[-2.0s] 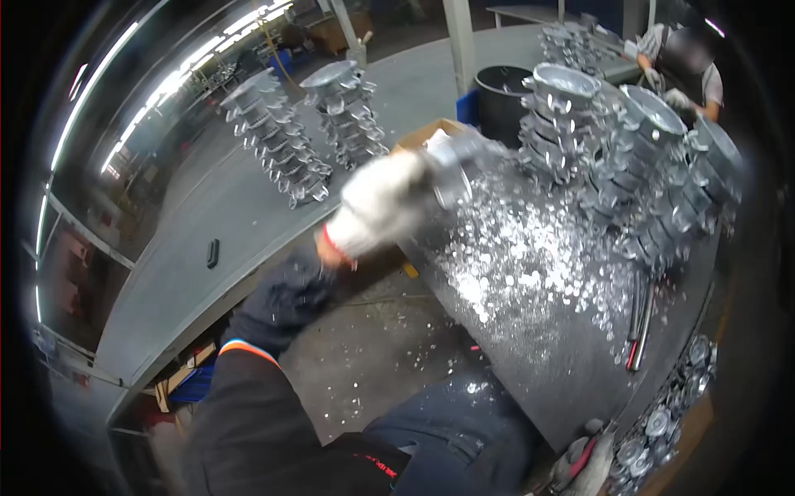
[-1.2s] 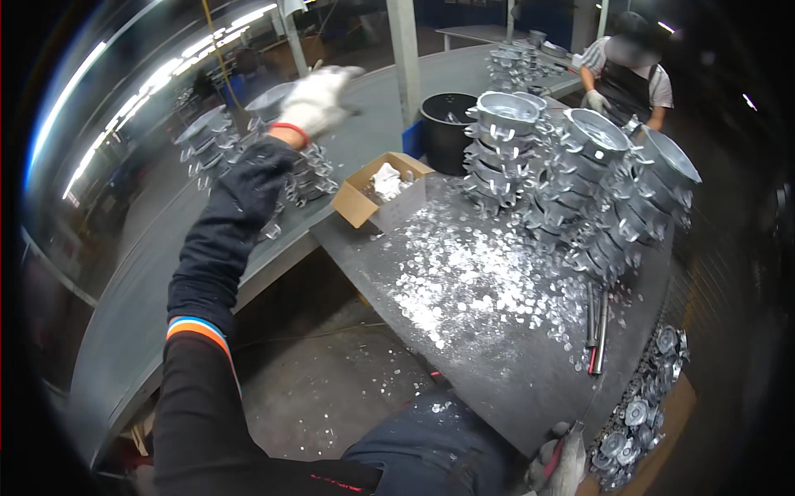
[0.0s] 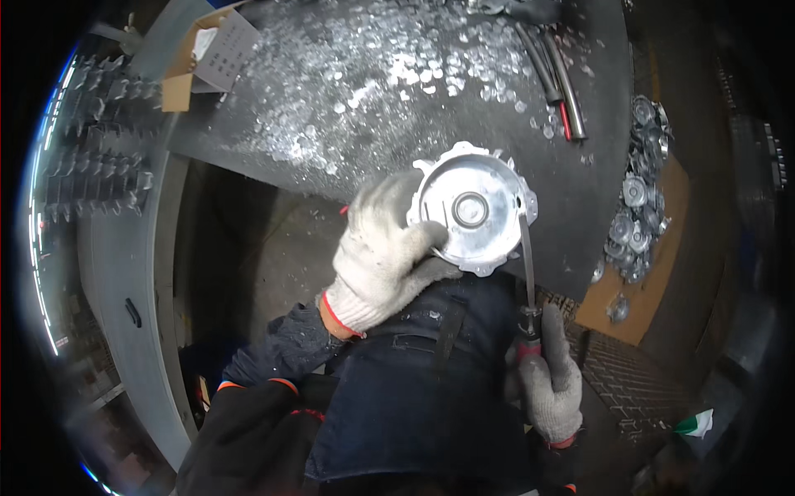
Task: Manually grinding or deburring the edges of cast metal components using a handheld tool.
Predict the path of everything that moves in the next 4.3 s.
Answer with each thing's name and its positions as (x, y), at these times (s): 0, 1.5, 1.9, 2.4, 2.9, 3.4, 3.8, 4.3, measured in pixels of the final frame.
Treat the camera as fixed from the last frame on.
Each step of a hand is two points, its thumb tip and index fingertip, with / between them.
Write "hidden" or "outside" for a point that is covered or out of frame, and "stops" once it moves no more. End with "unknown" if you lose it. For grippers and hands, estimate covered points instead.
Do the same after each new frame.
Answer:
round cast metal housing: (471, 210) (472, 214) (475, 214) (449, 173) (454, 195) stops
hand file with red handle: (529, 298) (528, 254) (531, 250) (527, 260) (520, 241) (506, 229) (511, 221) (507, 219)
left hand: (444, 274)/(442, 229) (459, 278)/(448, 166) (453, 273)/(456, 166) (383, 164)/(414, 100) (421, 160)/(451, 124) (424, 158)/(453, 125) (427, 157)/(452, 123) (429, 153)/(455, 121)
right hand: (524, 365)/(544, 309) (535, 310)/(545, 251) (538, 302)/(546, 245) (539, 325)/(546, 259) (536, 301)/(539, 237) (523, 286)/(522, 226) (525, 271)/(527, 209) (525, 274)/(525, 210)

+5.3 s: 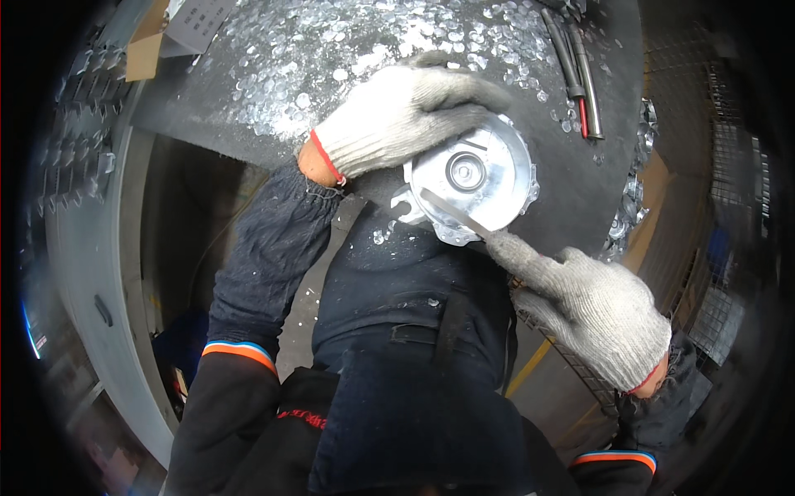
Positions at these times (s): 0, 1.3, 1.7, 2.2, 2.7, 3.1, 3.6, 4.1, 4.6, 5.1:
round cast metal housing: (468, 174) (471, 176) (472, 177) (470, 178) (471, 173) (473, 171) (467, 161) (466, 160) (472, 148) (452, 147)
hand file with red handle: (484, 236) (492, 233) (476, 229) (469, 227) (521, 249) (501, 255) (506, 236) (492, 245) (516, 233) (494, 237)
left hand: (482, 117)/(505, 96) (436, 124)/(428, 105) (440, 119)/(431, 107) (443, 119)/(438, 110) (455, 123)/(455, 98) (441, 126)/(447, 76) (492, 246)/(489, 205) (436, 240)/(464, 211) (470, 218)/(489, 197) (462, 217)/(474, 193)
right hand: (528, 306)/(502, 242) (515, 304)/(503, 239) (505, 303)/(486, 242) (492, 302)/(478, 240) (509, 309)/(520, 252) (496, 312)/(499, 262) (508, 291)/(507, 245) (496, 303)/(498, 260) (516, 285)/(523, 235) (498, 292)/(496, 244)

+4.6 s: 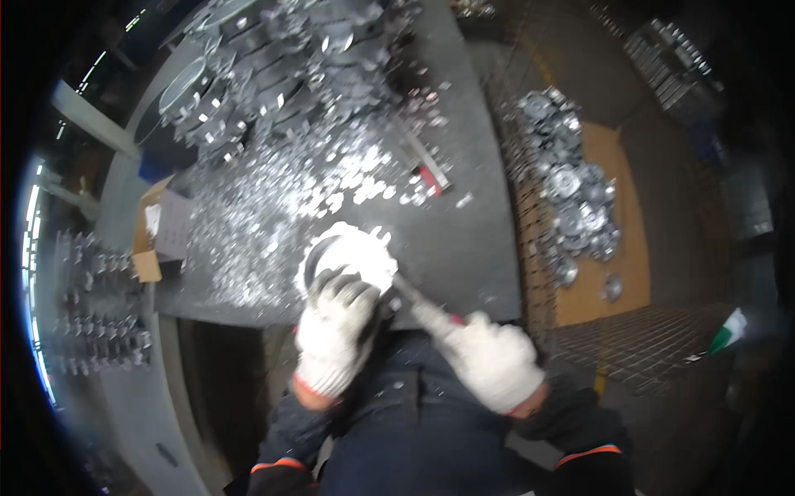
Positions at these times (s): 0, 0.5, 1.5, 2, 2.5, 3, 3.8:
round cast metal housing: (349, 265) (338, 272) (336, 277) (332, 273) (332, 270) (336, 276) (328, 273)
hand file with red handle: (420, 303) (403, 315) (411, 299) (407, 295) (405, 304) (414, 293) (410, 288)
left hand: (379, 310)/(377, 291) (377, 312)/(366, 293) (369, 318)/(366, 299) (378, 313)/(366, 284) (379, 335)/(359, 284) (354, 332)/(361, 305) (381, 314)/(362, 282)
right hand: (451, 339)/(421, 302) (437, 351)/(402, 319) (440, 344)/(414, 308) (436, 341)/(409, 305) (437, 342)/(404, 310) (442, 335)/(411, 301) (443, 325)/(408, 292)

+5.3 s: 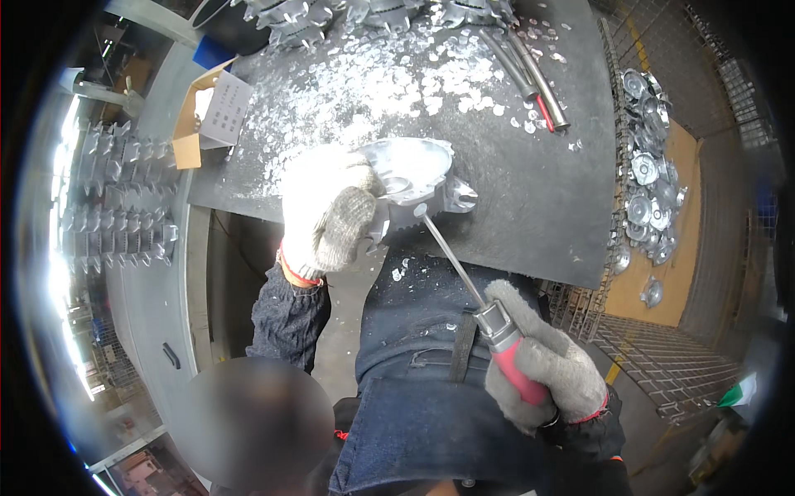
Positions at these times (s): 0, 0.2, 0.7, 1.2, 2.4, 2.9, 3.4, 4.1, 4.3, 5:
round cast metal housing: (405, 181) (412, 185) (418, 190) (427, 199) (420, 195) (423, 186) (439, 138) (441, 130) stops
hand file with red handle: (484, 308) (482, 304) (478, 302) (489, 297) (481, 300) (493, 297) (500, 238) (474, 211) (476, 218) (424, 254)
left hand: (377, 213)/(374, 185) (395, 241)/(393, 201) (411, 260)/(401, 218) (422, 267)/(426, 219) (403, 256)/(402, 221) (418, 242)/(418, 209) (417, 105)/(456, 66) (424, 92)/(465, 50) (440, 97)/(465, 69) (435, 95)/(442, 44)
right hand: (522, 352)/(487, 297) (522, 340)/(489, 290) (495, 358)/(484, 290) (496, 341)/(508, 271) (491, 365)/(495, 292) (508, 353)/(503, 284) (490, 291)/(522, 224) (477, 271)/(497, 189) (482, 286)/(488, 199) (445, 311)/(453, 223)

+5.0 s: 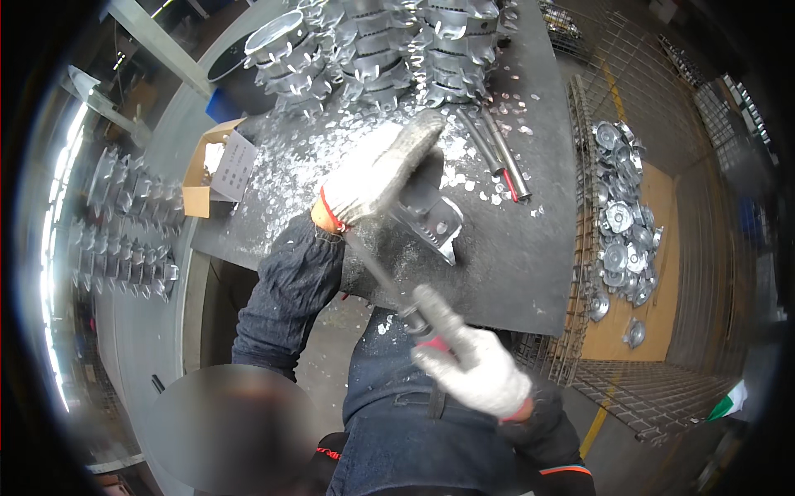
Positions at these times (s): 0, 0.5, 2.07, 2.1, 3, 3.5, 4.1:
round cast metal housing: (422, 208) (393, 188) (400, 242) (400, 242) (391, 235) (419, 241) (423, 257)
hand file with red handle: (404, 310) (486, 305) (446, 308) (447, 308) (497, 327) (465, 357) (451, 355)
left hand: (414, 180)/(423, 128) (412, 169)/(399, 143) (380, 205)/(386, 179) (382, 203)/(388, 179) (367, 254)/(389, 189) (422, 279)/(387, 244) (417, 291)/(388, 253)
right hand: (421, 356)/(428, 284) (474, 358)/(498, 291) (448, 352)/(448, 289) (449, 353)/(448, 290) (491, 373)/(499, 310) (482, 411)/(475, 335) (467, 412)/(454, 335)

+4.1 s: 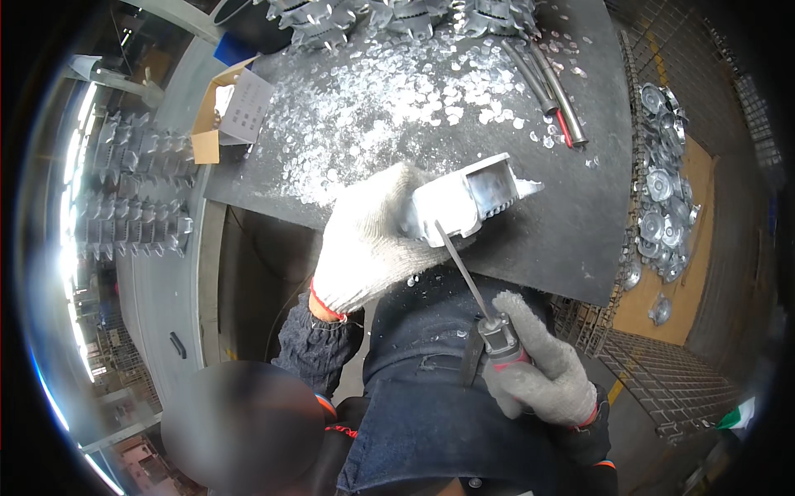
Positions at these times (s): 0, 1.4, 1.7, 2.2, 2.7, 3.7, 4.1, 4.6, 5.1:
round cast metal housing: (465, 201) (495, 189) (488, 186) (447, 203) (460, 223) (465, 233) (448, 227) (415, 207) (428, 208)
hand file with red handle: (489, 320) (547, 260) (533, 275) (567, 301) (523, 284) (502, 317) (477, 333) (503, 304) (492, 274)
left hand: (456, 240)/(423, 193) (494, 196)/(478, 161) (492, 201)/(468, 159) (406, 230)/(436, 156) (459, 252)/(454, 168) (455, 257)/(461, 186) (439, 242)/(466, 172) (412, 125)/(413, 133) (418, 137)/(415, 112)
right hand: (501, 388)/(495, 296) (543, 324)/(558, 265) (525, 329)/(541, 257) (565, 370)/(568, 278) (516, 330)/(533, 270) (498, 377)/(510, 297) (477, 393)/(487, 315) (490, 353)/(515, 283) (494, 318)/(506, 258)

